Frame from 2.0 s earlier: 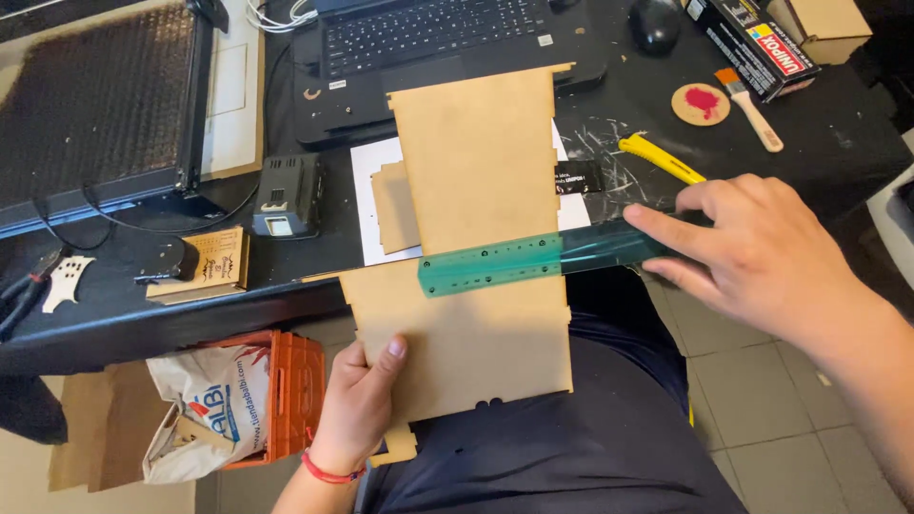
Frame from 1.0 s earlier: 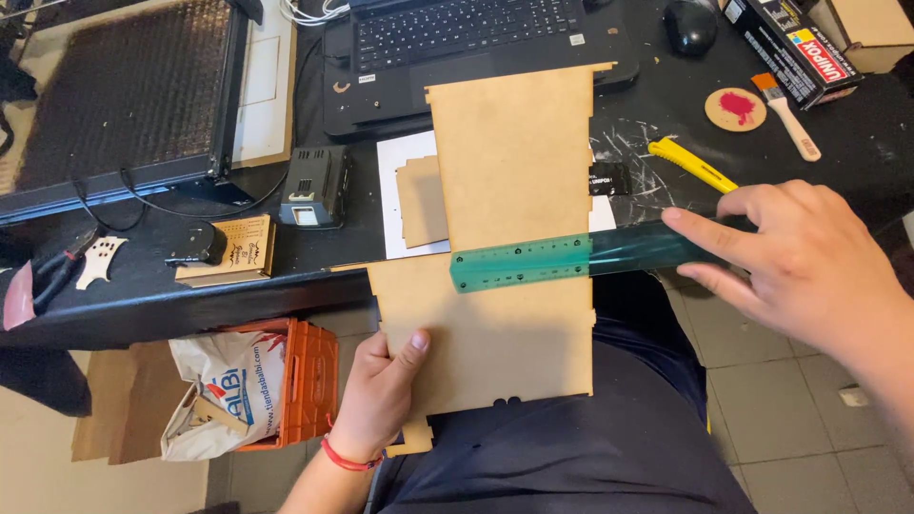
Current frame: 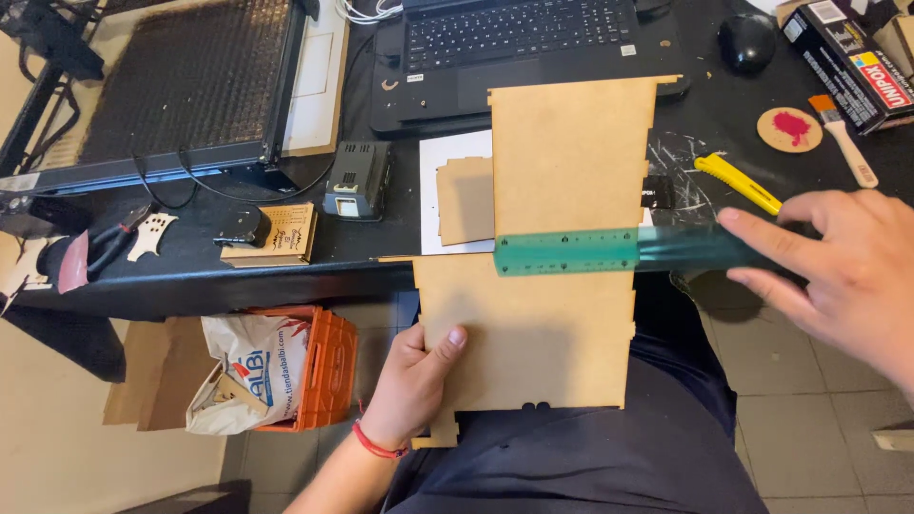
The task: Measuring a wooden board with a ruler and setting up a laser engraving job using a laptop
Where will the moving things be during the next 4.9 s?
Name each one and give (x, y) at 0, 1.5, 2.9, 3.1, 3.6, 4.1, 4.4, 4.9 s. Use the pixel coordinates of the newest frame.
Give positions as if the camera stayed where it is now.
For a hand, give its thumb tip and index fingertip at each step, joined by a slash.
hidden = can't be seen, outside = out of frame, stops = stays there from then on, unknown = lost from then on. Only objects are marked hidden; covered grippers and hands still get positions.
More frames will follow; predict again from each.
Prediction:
L-shaped laser-cut wooden board: (554, 256) (451, 147) (426, 195) (424, 199) (431, 181) (421, 196) stops
translucent green plastic ruler: (671, 248) (577, 241) (553, 310) (554, 310) (570, 309) (557, 311) stops
left hand: (461, 332)/(476, 321) (436, 264)/(443, 237) (505, 325)/(484, 278) (511, 326)/(489, 277) (527, 326)/(517, 289) (508, 329)/(491, 281) (509, 329)/(497, 283) (516, 327)/(505, 290)
right hand: (735, 273)/(727, 217) (625, 328)/(633, 265) (614, 327)/(595, 315) (616, 332)/(596, 312) (625, 328)/(605, 313) (620, 332)/(597, 315) (621, 333)/(598, 316) (614, 338)/(597, 318)

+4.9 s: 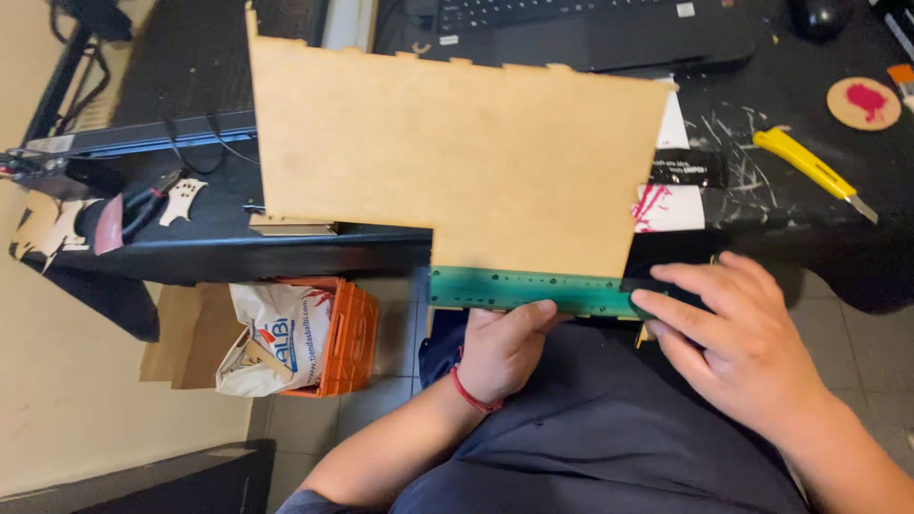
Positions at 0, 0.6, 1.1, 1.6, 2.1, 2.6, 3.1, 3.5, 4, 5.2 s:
L-shaped laser-cut wooden board: (460, 164) (513, 136) (547, 177) (596, 206) (605, 226) (577, 234) (568, 232) (574, 231) (595, 235) (606, 231)
translucent green plastic ruler: (600, 296) (592, 283) (672, 240) (703, 247) (705, 249) (730, 218) (698, 248) (706, 241) (709, 248) (646, 259)
left hand: (551, 306)/(540, 268) (534, 278)/(512, 226) (481, 259)/(489, 212) (506, 284)/(529, 243) (514, 296)/(532, 260) (493, 296)/(518, 261) (486, 287)/(506, 252) (491, 295)/(510, 259) (508, 313)/(523, 277) (515, 318)/(538, 280)
right hand: (656, 323)/(640, 301) (651, 335)/(658, 289) (745, 293)/(754, 247) (780, 275)/(784, 235) (781, 279)/(787, 238) (806, 291)/(810, 228) (770, 287)/(762, 229) (770, 257)/(750, 221) (778, 263)/(765, 228) (705, 263)/(688, 236)

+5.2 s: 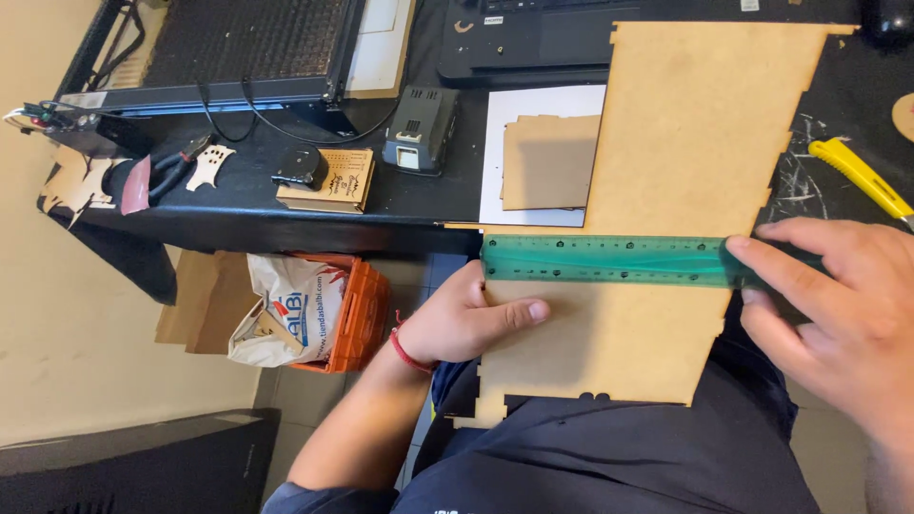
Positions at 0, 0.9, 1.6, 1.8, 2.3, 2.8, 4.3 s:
L-shaped laser-cut wooden board: (650, 228) (650, 230) (620, 230) (613, 217) (549, 132) (516, 117) (564, 168)
translucent green plastic ruler: (685, 261) (678, 256) (736, 257) (725, 228) (647, 119) (511, 198) (529, 233)
left hand: (545, 310)/(569, 274) (546, 310)/(569, 266) (527, 301)/(545, 266) (521, 289)/(538, 258) (490, 237)/(494, 189) (507, 227)/(514, 206) (558, 263)/(569, 242)
right hand: (749, 270)/(735, 241) (757, 268)/(738, 239) (816, 281)/(801, 246) (780, 309)/(801, 247) (628, 268)/(682, 167) (576, 279)/(565, 217) (628, 279)/(589, 248)

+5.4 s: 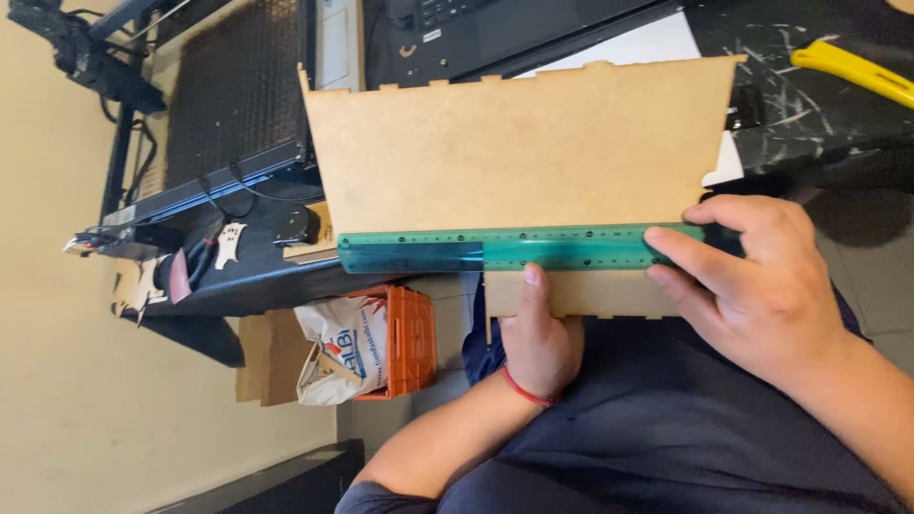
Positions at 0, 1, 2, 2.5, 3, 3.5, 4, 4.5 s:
L-shaped laser-cut wooden board: (528, 174) (544, 180) (545, 174) (544, 176) (529, 177) (513, 182) (509, 179) (499, 179)
translucent green plastic ruler: (521, 248) (543, 254) (539, 250) (538, 250) (517, 258) (505, 258) (503, 251) (497, 251)
left hand: (560, 301)/(534, 270) (551, 275)/(569, 272) (536, 271)/(558, 261) (538, 272)/(548, 253) (564, 315)/(536, 267) (523, 270)/(545, 262) (521, 270)/(529, 247) (509, 265)/(511, 238)
right hand: (659, 264)/(657, 236) (664, 269)/(649, 242) (652, 271)/(644, 243) (650, 273)/(642, 245) (650, 279)/(636, 253) (652, 273)/(644, 255) (652, 273)/(635, 256) (631, 305)/(613, 298)

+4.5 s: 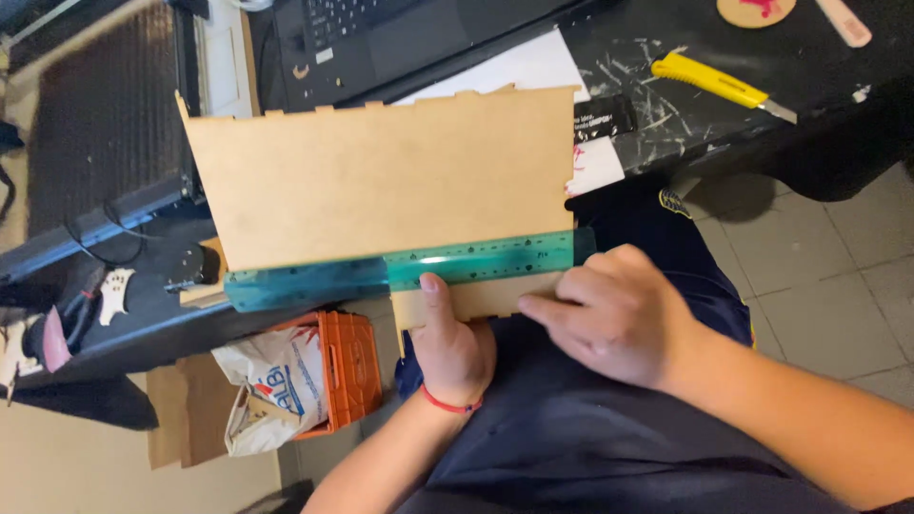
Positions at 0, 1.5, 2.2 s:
L-shaped laser-cut wooden board: (403, 197) (405, 196) (300, 188)
translucent green plastic ruler: (410, 270) (403, 268) (582, 100)
left hand: (421, 284)/(424, 254) (427, 279)/(429, 259) (314, 255)/(285, 259)
right hand: (538, 310)/(521, 305) (576, 241)/(561, 204) (765, 62)/(763, 51)

